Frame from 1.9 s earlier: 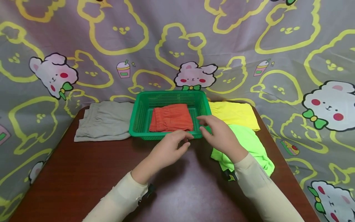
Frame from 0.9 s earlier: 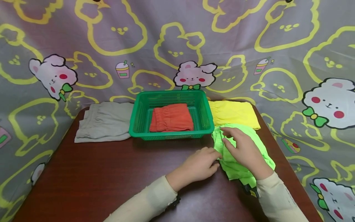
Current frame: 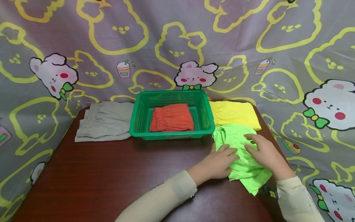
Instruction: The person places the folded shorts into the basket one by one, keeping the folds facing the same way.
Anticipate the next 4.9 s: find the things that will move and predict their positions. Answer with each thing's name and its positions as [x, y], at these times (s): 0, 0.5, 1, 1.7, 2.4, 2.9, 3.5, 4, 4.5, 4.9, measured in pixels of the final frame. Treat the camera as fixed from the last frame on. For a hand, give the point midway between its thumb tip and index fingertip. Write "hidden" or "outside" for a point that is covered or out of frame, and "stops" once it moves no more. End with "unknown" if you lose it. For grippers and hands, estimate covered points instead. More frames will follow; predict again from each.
neon green shorts: [243, 154] [242, 154] [239, 155] [232, 160] [225, 164] [218, 167] [212, 170] [205, 172] [198, 172] [193, 172]
left hand: [235, 163] [238, 166] [237, 171] [228, 177] [220, 183] [213, 187] [205, 191] [197, 191] [189, 191] [183, 190]
right hand: [245, 141] [243, 150] [240, 154] [234, 158] [227, 163] [220, 165] [213, 168] [207, 170] [201, 171] [196, 172]

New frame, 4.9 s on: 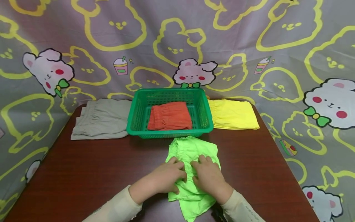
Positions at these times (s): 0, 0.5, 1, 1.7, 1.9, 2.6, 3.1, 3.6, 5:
neon green shorts: [191, 172] [183, 172] [177, 172] stops
left hand: [181, 189] [174, 188] [167, 186] [164, 185] [166, 177] [160, 156] [161, 157] [163, 160] [165, 154]
right hand: [193, 172] [186, 173] [180, 172] [180, 170] [183, 167] [201, 159] [202, 164] [199, 166] [193, 151]

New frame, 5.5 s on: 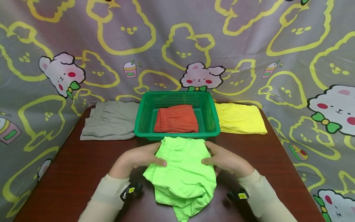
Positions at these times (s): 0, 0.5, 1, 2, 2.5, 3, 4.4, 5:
neon green shorts: [183, 173] [183, 169] [183, 158] [185, 128] [184, 112] [179, 99] [178, 110] [179, 114]
left hand: [170, 155] [165, 149] [165, 140] [163, 111] [163, 96] [159, 85] [162, 102] [161, 110]
right hand: [199, 153] [200, 151] [203, 141] [204, 114] [202, 97] [197, 87] [196, 103] [195, 109]

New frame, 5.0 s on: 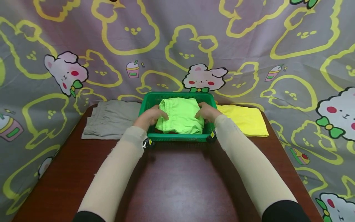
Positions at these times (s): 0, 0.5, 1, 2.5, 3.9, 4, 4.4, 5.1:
left hand: [162, 111] [161, 113] [162, 115] [159, 115] [190, 122] [195, 124] [217, 139] [243, 152]
right hand: [197, 110] [197, 111] [197, 112] [196, 111] [199, 115] [203, 114] [220, 113] [240, 116]

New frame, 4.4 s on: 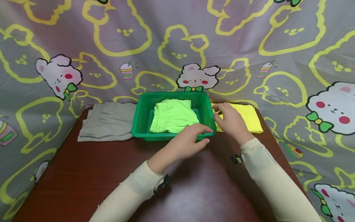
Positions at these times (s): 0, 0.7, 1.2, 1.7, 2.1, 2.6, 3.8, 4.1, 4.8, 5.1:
yellow shorts: [243, 117] [243, 117] [243, 117] [234, 117] [234, 118] [235, 120] [237, 127] [237, 128] [237, 133] [237, 135]
left hand: [211, 137] [237, 148] [236, 133] [230, 132] [229, 134] [228, 135] [228, 137] [229, 136] [229, 142] [230, 145]
right hand: [214, 111] [233, 113] [241, 117] [240, 121] [239, 124] [240, 126] [243, 134] [244, 135] [246, 140] [247, 143]

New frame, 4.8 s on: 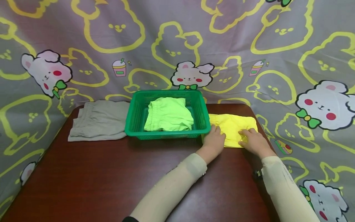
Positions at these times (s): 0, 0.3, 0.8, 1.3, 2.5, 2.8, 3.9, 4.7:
yellow shorts: [231, 130] [232, 133] [232, 137] [233, 142] [232, 149] [231, 150] [222, 153] [217, 156]
left hand: [222, 139] [224, 142] [227, 147] [228, 153] [230, 162] [229, 162] [217, 165] [209, 167]
right hand: [239, 138] [240, 140] [241, 145] [243, 151] [244, 158] [243, 159] [234, 162] [228, 164]

